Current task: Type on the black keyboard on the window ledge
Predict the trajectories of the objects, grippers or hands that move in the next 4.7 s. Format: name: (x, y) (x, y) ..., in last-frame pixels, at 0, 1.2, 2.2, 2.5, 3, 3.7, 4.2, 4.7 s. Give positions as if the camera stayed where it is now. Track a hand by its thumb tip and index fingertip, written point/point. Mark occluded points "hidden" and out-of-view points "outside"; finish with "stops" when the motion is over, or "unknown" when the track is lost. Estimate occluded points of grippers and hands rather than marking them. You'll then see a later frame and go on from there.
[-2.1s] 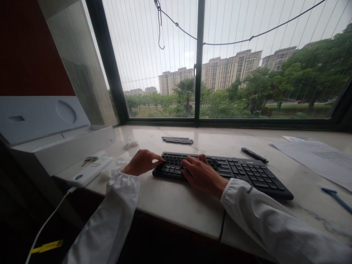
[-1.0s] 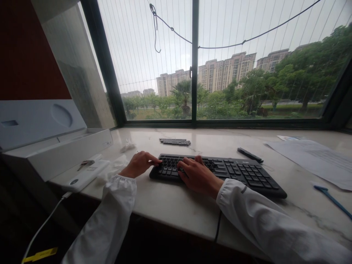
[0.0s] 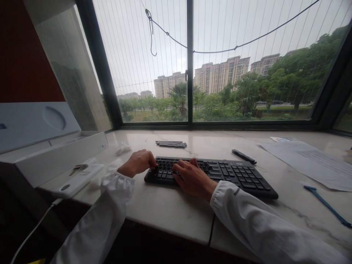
small black keycap: hidden hidden hidden hidden (160, 144) (160, 152) (160, 165) (161, 165)
left hand: (153, 165)/(156, 165) (145, 172)/(155, 167) (146, 155)/(152, 155) (155, 146)/(155, 145) (165, 143)/(159, 147) (162, 152)/(162, 153) (162, 167)/(161, 167) (162, 167)/(160, 166)

